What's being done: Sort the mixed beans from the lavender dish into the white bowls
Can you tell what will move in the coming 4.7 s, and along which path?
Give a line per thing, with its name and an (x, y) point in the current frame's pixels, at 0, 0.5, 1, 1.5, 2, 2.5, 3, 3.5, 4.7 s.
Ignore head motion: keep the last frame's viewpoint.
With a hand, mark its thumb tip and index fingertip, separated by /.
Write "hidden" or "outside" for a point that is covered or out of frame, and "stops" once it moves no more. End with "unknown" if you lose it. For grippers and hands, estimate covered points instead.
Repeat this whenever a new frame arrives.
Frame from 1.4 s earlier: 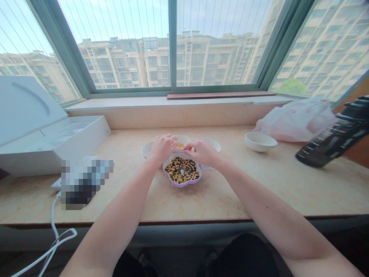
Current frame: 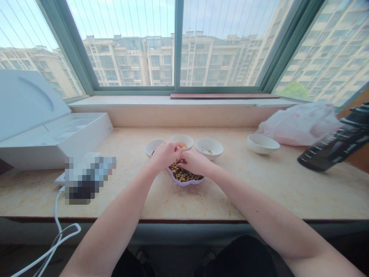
black bean: hidden hidden hidden hidden (180, 153) (199, 134) (197, 136) (186, 145) hidden
left hand: (182, 149)/(183, 150) (181, 150)/(184, 150) (181, 150)/(184, 150) (182, 150)/(185, 151) (176, 147)/(179, 146) (181, 152)/(184, 153) (183, 152)/(185, 154) (182, 148)/(186, 148) (156, 148)/(157, 148)
right hand: (178, 165)/(182, 167) (178, 164)/(178, 163) (177, 164)/(177, 163) (181, 165)/(181, 168) (179, 153)/(183, 160) (197, 130)/(200, 141) (198, 134)/(198, 142) (186, 144)/(190, 146) (186, 154)/(186, 155)

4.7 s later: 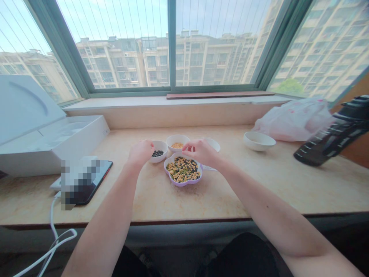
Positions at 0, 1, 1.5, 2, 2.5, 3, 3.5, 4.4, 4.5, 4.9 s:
yellow soybean: hidden hidden (184, 154) (185, 142) (188, 138) (187, 137) (184, 144) hidden hidden hidden
left hand: (154, 149)/(155, 149) (167, 149)/(170, 149) (173, 149)/(174, 150) (176, 150)/(179, 152) (176, 151)/(179, 154) (176, 152)/(179, 153) (176, 154)/(179, 158) (181, 169)/(179, 174) stops

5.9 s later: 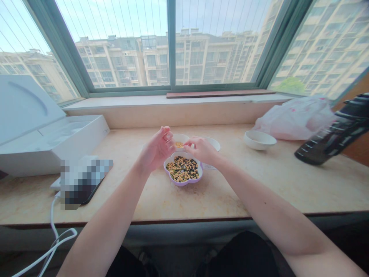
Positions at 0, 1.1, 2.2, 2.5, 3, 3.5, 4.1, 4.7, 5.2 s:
yellow soybean: (163, 129) (177, 142) hidden hidden hidden hidden hidden hidden hidden
green mung bean: hidden hidden hidden hidden hidden (179, 156) (188, 138) (187, 141) (182, 147)
left hand: (166, 126)/(168, 132) (176, 144)/(177, 146) (175, 147)/(179, 147) (177, 147)/(181, 147) (178, 148)/(182, 148) (177, 148)/(181, 147) (176, 148)/(180, 147) stops

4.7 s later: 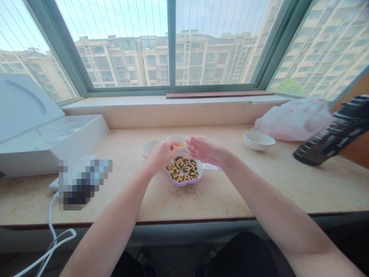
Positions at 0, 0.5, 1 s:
green mung bean: (187, 141) (182, 147) (195, 137)
left hand: (176, 149)/(180, 148) (177, 150)/(180, 150) (182, 163)/(185, 166)
right hand: (190, 138)/(193, 147) (180, 149)/(182, 150) (195, 136)/(196, 140)

